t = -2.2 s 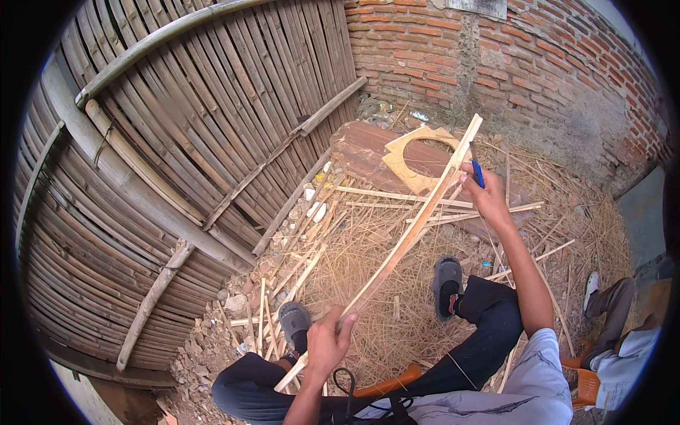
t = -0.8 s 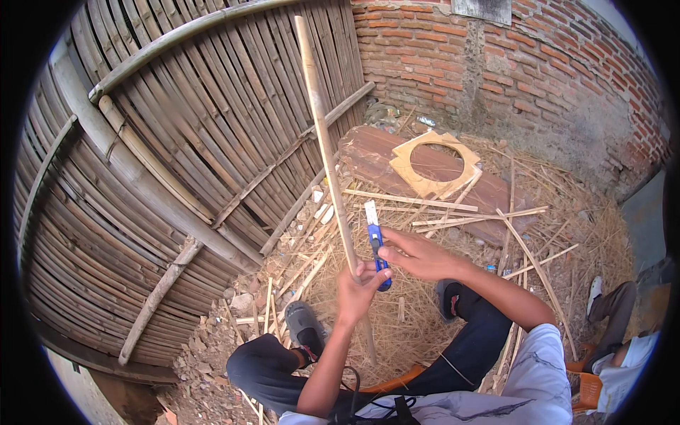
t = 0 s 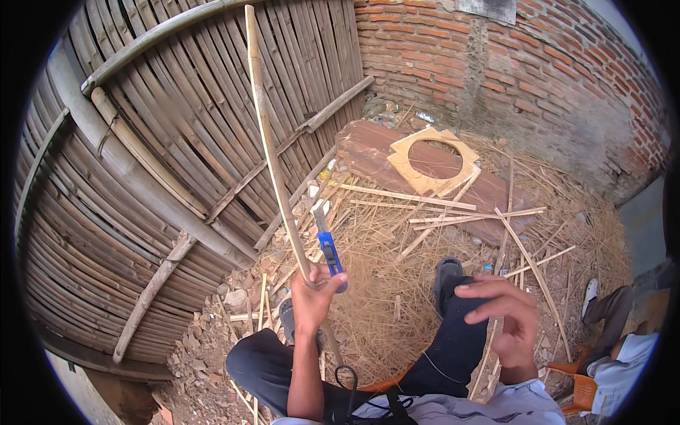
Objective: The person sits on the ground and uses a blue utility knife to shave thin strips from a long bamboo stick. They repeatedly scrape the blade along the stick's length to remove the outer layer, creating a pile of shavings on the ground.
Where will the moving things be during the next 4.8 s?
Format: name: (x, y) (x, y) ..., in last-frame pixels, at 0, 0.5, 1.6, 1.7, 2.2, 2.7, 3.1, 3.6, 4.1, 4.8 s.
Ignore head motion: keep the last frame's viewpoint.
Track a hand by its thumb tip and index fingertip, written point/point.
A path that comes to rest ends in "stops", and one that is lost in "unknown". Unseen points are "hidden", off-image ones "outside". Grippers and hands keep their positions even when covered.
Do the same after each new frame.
long bamboo stick: (280, 191) (282, 189) (288, 188) (289, 188) (290, 185) (286, 189) (290, 184) (291, 184) stops
left hand: (344, 275)/(319, 277) (347, 279)/(319, 282) (351, 282)/(320, 283) stops

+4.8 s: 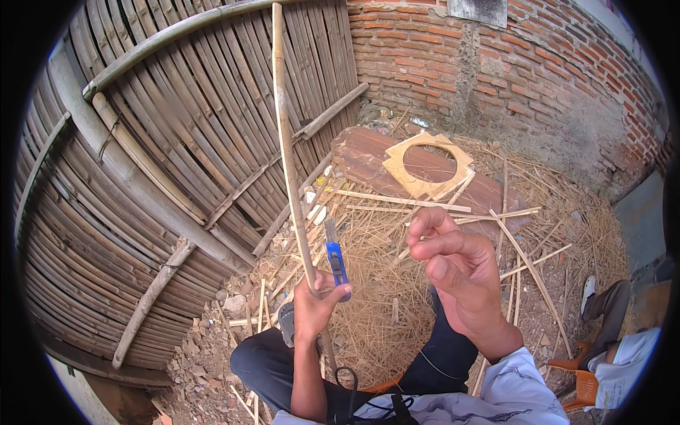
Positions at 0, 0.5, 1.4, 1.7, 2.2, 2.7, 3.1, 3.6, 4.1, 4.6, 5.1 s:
long bamboo stick: (292, 191) (294, 191) (347, 163) (358, 165) (406, 185) (416, 186) (412, 193) (424, 228) (383, 239) (376, 218) (403, 213)
blue utility knife: (336, 259) (337, 261) (417, 204) (439, 195) (406, 254) (402, 273) (395, 278) (460, 187) (483, 159) (422, 236) (391, 279)
left hand: (348, 286)/(320, 287) (350, 286)/(320, 287) (349, 253)/(345, 260) (330, 227)/(324, 241) (367, 292)/(360, 287) (377, 295)/(376, 290) (373, 301)/(380, 297) (369, 334)/(378, 337) (341, 345)/(350, 348) (348, 313)/(358, 317) (364, 307)/(378, 316)
right hand: (424, 274)/(408, 255) (422, 284)/(420, 261) (415, 203)/(397, 204) (442, 191)/(417, 184) (401, 268)/(403, 246) (394, 285)/(401, 264) (391, 288)/(397, 269) (453, 192)/(459, 183) (468, 159)/(473, 163) (415, 249)/(420, 240) (388, 290)/(395, 274)

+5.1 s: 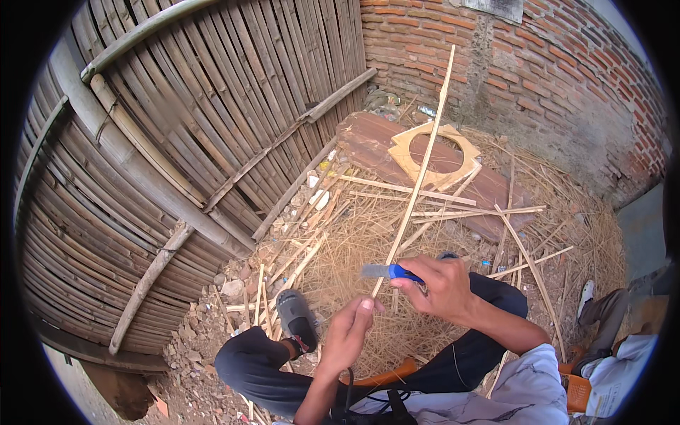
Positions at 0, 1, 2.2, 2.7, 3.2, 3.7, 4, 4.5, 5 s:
long bamboo stick: (411, 204) (364, 256) (417, 201) (399, 249) (327, 256) (394, 227) (398, 228) (405, 206) (399, 199)
blue utility knife: (396, 273) (495, 167) (399, 278) (447, 174) (471, 166) (433, 198) (435, 201) (400, 264) (390, 275)
left hand: (367, 301)/(381, 310) (325, 334)/(331, 343) (367, 316)/(366, 319) (347, 346)/(348, 350) (310, 344)/(311, 350) (348, 337)/(343, 338) (361, 318)/(353, 303) (372, 298)/(364, 285) (371, 294)/(368, 282)
right hand: (393, 284)/(401, 268) (484, 165)/(488, 164) (403, 275)/(412, 262) (442, 181)/(448, 173) (466, 165)/(473, 167) (410, 209)/(404, 199) (409, 215)/(404, 201) (397, 275)/(403, 255) (389, 287)/(396, 268)

